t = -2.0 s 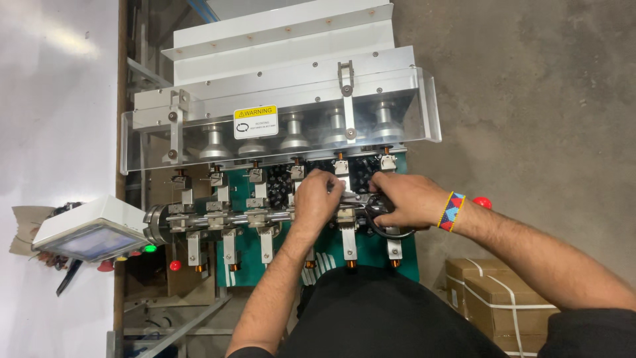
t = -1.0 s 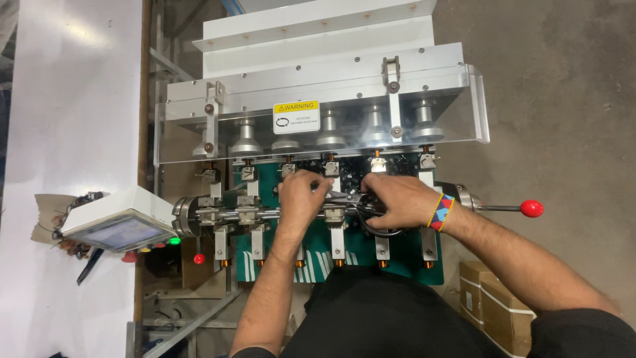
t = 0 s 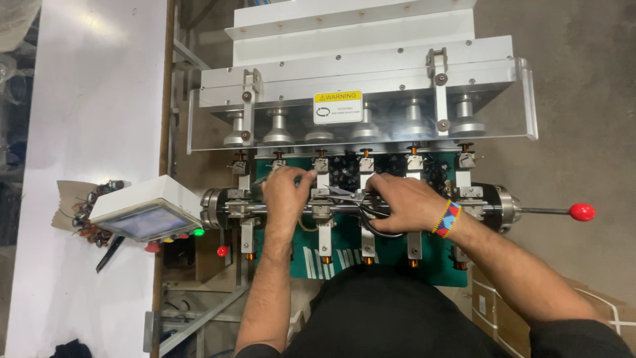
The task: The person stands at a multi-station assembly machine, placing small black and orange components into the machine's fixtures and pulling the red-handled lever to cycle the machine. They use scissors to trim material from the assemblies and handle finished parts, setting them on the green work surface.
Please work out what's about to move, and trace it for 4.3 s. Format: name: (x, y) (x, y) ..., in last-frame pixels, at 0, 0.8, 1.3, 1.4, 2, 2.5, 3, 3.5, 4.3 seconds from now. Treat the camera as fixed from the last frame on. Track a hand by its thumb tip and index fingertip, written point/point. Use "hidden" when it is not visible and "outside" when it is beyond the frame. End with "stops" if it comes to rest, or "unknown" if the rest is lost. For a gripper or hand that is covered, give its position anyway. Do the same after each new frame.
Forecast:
black-handled scissors: (363, 201) (367, 241) (307, 201) (309, 212) (292, 210) (280, 232) (409, 263) (406, 245) (402, 214)
left hand: (317, 173)/(307, 176) (339, 179)/(336, 179) (277, 169)/(275, 172) (274, 167)/(269, 168) (246, 171)/(246, 174) (241, 173)/(238, 174) (263, 172)/(263, 172) (294, 191)/(289, 191) (413, 254)/(410, 259)
right hand: (372, 222)/(372, 188) (384, 255)/(368, 225) (316, 213)/(317, 190) (319, 225)/(317, 203) (306, 230)/(302, 197) (289, 246)/(287, 222) (404, 265)/(415, 252) (402, 219)/(402, 214) (455, 270)/(449, 259)

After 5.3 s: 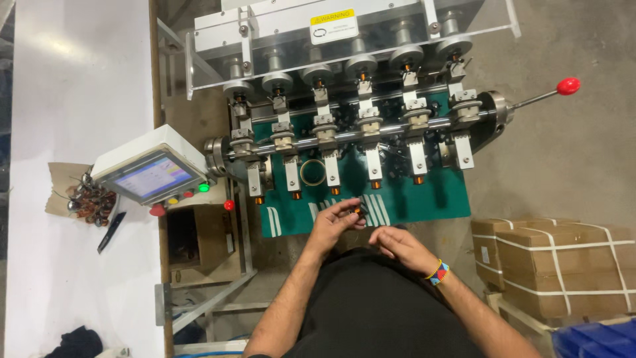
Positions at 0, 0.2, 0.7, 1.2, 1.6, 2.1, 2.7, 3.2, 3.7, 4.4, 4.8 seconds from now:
copper coil on black bobbin: (359, 211) (350, 235) (354, 216) (349, 226) (359, 218) (349, 225) (338, 230) (388, 223) (410, 193) stops
copper coil on black bobbin: (419, 180) (419, 180) (419, 180) (419, 180) (419, 180) (419, 180) (419, 180) (419, 180) (419, 180) (390, 225) (348, 217)
white tape strip: (384, 210) (384, 210) (384, 210) (384, 210) (365, 237) (355, 233) (347, 234) hidden hidden hidden hidden
left hand: (355, 216)/(360, 202) (345, 240)/(354, 227) (354, 223)/(353, 210) (350, 234)/(344, 220) (358, 229)/(354, 208) (343, 229)/(349, 219) (341, 242)/(342, 210) (384, 224)/(377, 207) (385, 197)/(380, 196) (383, 236)/(390, 214) (350, 227)/(354, 206)
right hand: (382, 236)/(373, 245) (365, 232)/(363, 238) (353, 243)/(352, 247) (373, 201)/(373, 199) (363, 222)/(360, 209) (365, 238)/(365, 235) (351, 229)/(353, 227) (385, 224)/(391, 223) (411, 203)/(408, 195) (394, 215)/(390, 235) (368, 238)/(363, 245)

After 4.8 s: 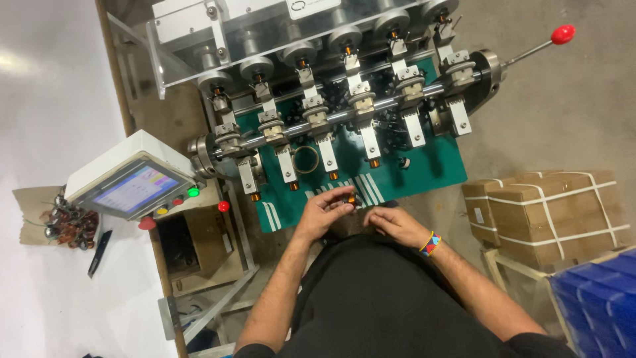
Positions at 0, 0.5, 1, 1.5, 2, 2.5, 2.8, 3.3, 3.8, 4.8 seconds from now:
copper coil on black bobbin: (350, 200) (368, 196) (354, 213) (360, 201) (352, 207) (356, 207) (380, 198) (411, 166) stops
copper coil on black bobbin: (375, 163) (375, 163) (375, 163) (375, 163) (375, 163) (375, 163) (375, 163) (375, 163) (372, 177) (368, 189)
white tape strip: (376, 188) (376, 188) (376, 188) (368, 216) (351, 210) (362, 208) hidden hidden hidden hidden
left hand: (351, 210)/(352, 187) (365, 205)/(361, 190) (352, 223)/(343, 210) (360, 212)/(358, 188) (346, 210)/(353, 201) (360, 217)/(354, 191) (383, 201)/(370, 190) (350, 166)/(346, 163) (355, 188)/(351, 180) (366, 199)/(363, 182)
right hand: (369, 218)/(366, 225) (366, 219)/(370, 227) (360, 174)/(360, 169) (362, 203)/(358, 189) (367, 210)/(367, 207) (365, 201)/(365, 198) (389, 207)/(384, 197) (407, 168)/(407, 155) (370, 160)/(363, 174) (373, 206)/(371, 206)

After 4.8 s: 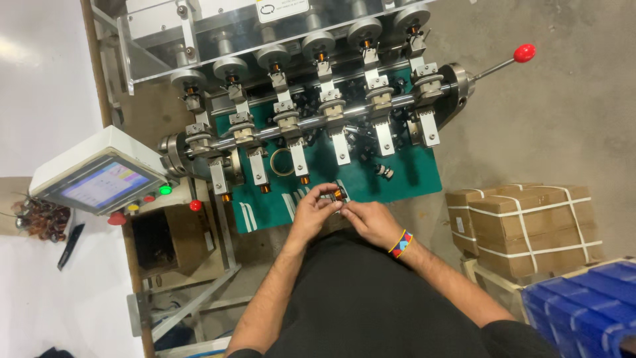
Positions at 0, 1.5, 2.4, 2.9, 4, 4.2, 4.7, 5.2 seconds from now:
copper coil on black bobbin: (338, 195) (323, 210) (341, 206) (366, 174) stops
copper coil on black bobbin: (304, 180) (304, 180) (304, 180) (304, 180) (324, 199) (336, 210) (314, 212) (312, 209)
white tape strip: (343, 189) (334, 220) (344, 207) hidden hidden hidden hidden hidden
white tape strip: (336, 193) (336, 193) (336, 193) (336, 193) (336, 193) (336, 193) (336, 193) (319, 226)
left hand: (340, 204)/(337, 188) (325, 217)/(328, 204) (350, 210)/(342, 199) (300, 163)/(296, 157) (323, 210)/(328, 192) (334, 217)/(335, 201) (317, 219)/(311, 206) (315, 217)/(306, 194)
right hand: (345, 212)/(344, 211) (344, 228)/(345, 227) (358, 222)/(351, 206) (358, 195)/(354, 180) (339, 214)/(335, 222) (347, 205)/(347, 203) (332, 194)/(331, 179) (323, 222)/(321, 211)

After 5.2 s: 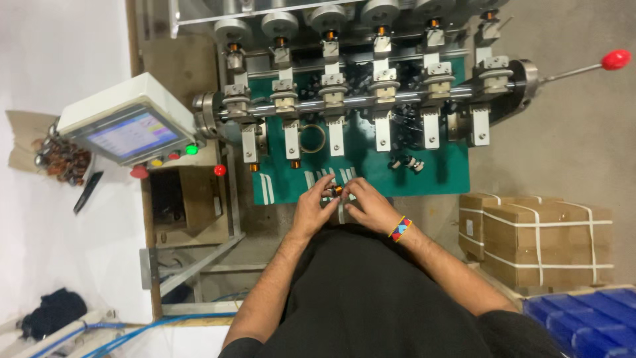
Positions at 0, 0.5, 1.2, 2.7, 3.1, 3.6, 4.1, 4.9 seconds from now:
copper coil on black bobbin: (336, 191) (347, 183) (365, 195) (386, 167) stops
copper coil on black bobbin: (295, 164) (295, 164) (295, 164) (295, 164) (313, 202) (345, 208) (338, 186) (321, 195)
white tape strip: (341, 209) (353, 198) (374, 200) hidden hidden hidden hidden hidden
white tape strip: (354, 174) (354, 174) (354, 174) (354, 174) (354, 174) (354, 174) (354, 174) (332, 213)
left hand: (338, 199)/(333, 175) (348, 191)/(352, 176) (355, 197)/(363, 189) (293, 168)/(296, 170) (309, 214)/(308, 195) (338, 213)/(345, 199) (336, 193)/(331, 180) (329, 203)/(328, 183)
right hand: (347, 206)/(347, 195) (364, 213)/(363, 216) (378, 189)/(380, 182) (314, 174)/(313, 161) (326, 189)/(327, 211) (355, 196)/(355, 194) (349, 207)/(350, 208) (333, 197)/(335, 185)

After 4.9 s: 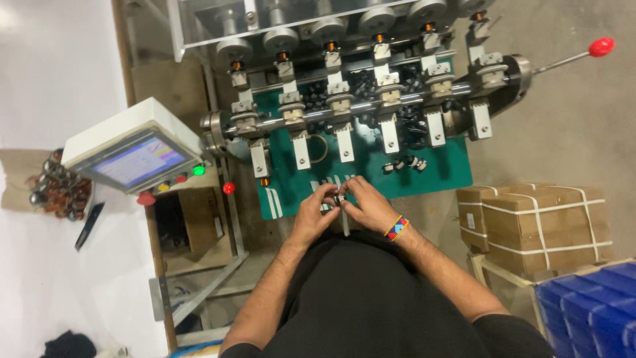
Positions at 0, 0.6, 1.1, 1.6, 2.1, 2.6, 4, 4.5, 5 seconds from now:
copper coil on black bobbin: (335, 201) (355, 195) (361, 191) (354, 202) (337, 217) (356, 212) (402, 172) stops
copper coil on black bobbin: (264, 182) (264, 182) (264, 182) (264, 182) (264, 182) (264, 182) (264, 182) (295, 220) (330, 200)
white tape strip: (345, 219) (359, 199) (364, 196) (362, 203) (339, 219) hidden hidden hidden hidden
left hand: (338, 209)/(335, 189) (354, 202)/(355, 188) (350, 200)/(348, 188) (342, 207)/(349, 198) (332, 225)/(342, 209) (349, 218)/(353, 191) (266, 184)/(268, 181) (297, 231)/(299, 209) (328, 205)/(332, 190)
right hand: (342, 203)/(343, 191) (361, 211)/(360, 215) (376, 200)/(376, 200) (364, 197)/(361, 195) (348, 208)/(351, 200) (355, 217)/(357, 205) (288, 194)/(286, 182) (308, 202)/(313, 223) (356, 212)/(352, 215)

